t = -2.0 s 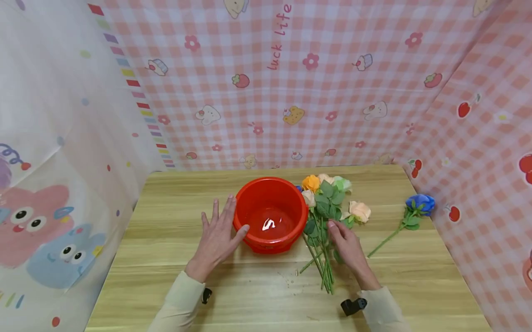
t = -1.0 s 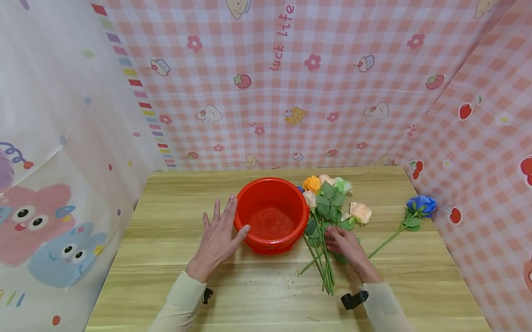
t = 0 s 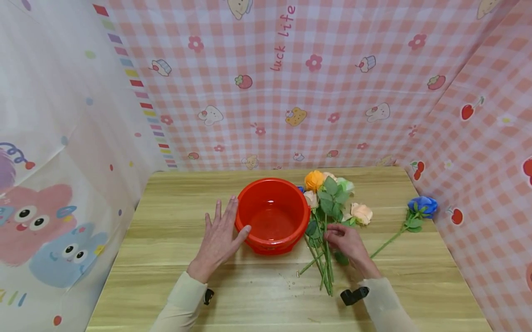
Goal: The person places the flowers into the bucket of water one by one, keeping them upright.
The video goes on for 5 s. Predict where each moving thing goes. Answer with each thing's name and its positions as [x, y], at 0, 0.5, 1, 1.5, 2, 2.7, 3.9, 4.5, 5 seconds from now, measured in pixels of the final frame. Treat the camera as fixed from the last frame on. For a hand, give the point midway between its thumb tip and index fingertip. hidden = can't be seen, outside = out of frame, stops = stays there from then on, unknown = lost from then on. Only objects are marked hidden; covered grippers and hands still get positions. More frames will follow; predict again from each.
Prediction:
peach rose with leafy stem: [327, 200] [331, 195] [326, 186] [331, 175] [340, 164] [344, 145] [308, 138] [288, 150] [278, 155]
orange rose with leafy stem: [320, 205] [328, 195] [330, 192] [324, 200] stops
right hand: [322, 229] [328, 219] [326, 213] [327, 207] [326, 199] [322, 188] [288, 184] [274, 190] [268, 193]

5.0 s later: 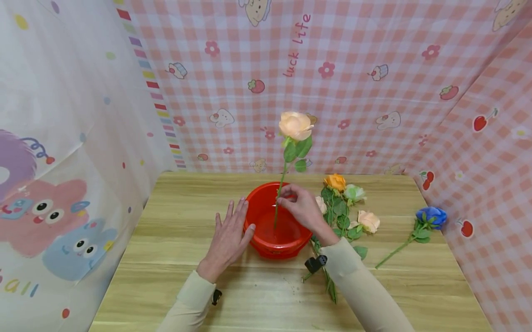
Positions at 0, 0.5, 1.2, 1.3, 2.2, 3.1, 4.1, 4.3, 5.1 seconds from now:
peach rose with leafy stem: [288, 159] [280, 163] [275, 168] [274, 169] [264, 175] [262, 180] stops
right hand: [276, 196] [272, 199] [268, 204] [268, 205] [265, 212] [265, 216] [277, 196] [285, 194] [319, 196]

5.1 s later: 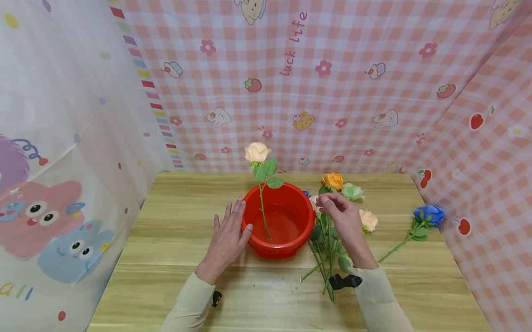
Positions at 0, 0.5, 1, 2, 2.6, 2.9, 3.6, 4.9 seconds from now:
orange rose with leafy stem: [331, 201] [331, 201] [331, 201] [331, 201] [331, 204] [331, 204] [332, 203] [340, 186]
right hand: [317, 196] [330, 205] [334, 217] [331, 224] [329, 224] [329, 226] [330, 226] [336, 214]

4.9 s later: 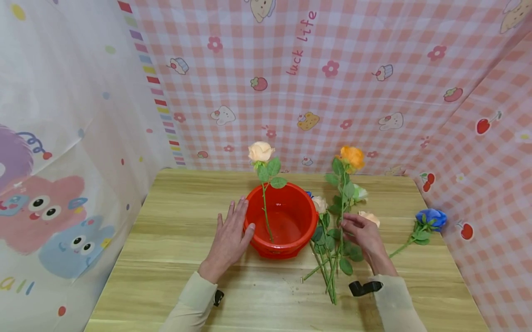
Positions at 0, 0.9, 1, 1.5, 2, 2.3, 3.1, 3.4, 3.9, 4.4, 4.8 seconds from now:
orange rose with leafy stem: [345, 187] [349, 173] [349, 171] [349, 164] [349, 157] [349, 152] [342, 138] [337, 134] [322, 134] [306, 143] [294, 154]
right hand: [338, 216] [339, 207] [339, 205] [338, 201] [337, 196] [336, 193] [326, 182] [321, 180] [310, 181] [297, 187] [290, 193]

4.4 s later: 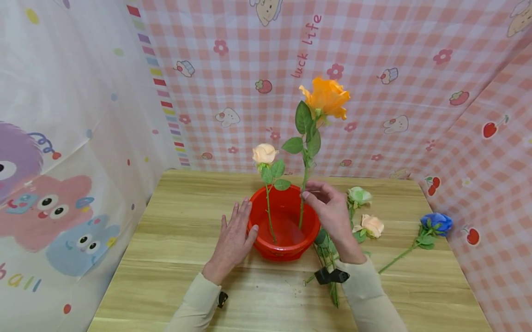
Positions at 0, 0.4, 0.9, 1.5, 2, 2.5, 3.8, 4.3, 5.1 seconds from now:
orange rose with leafy stem: [310, 146] [298, 156] [289, 162] [285, 168] [281, 169] [277, 170] [272, 172] [270, 175] [267, 178]
right hand: [301, 189] [293, 195] [287, 200] [283, 203] [278, 203] [276, 203] [272, 205] [272, 209] [273, 212]

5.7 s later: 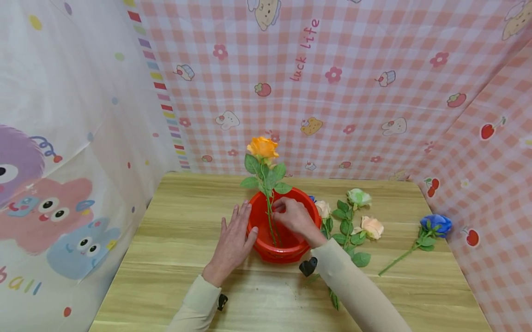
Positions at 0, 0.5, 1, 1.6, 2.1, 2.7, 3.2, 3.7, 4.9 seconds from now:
right hand: [271, 210] [277, 200] [287, 198] [308, 201] [333, 203] [353, 213] [358, 222] [356, 231] [348, 238]

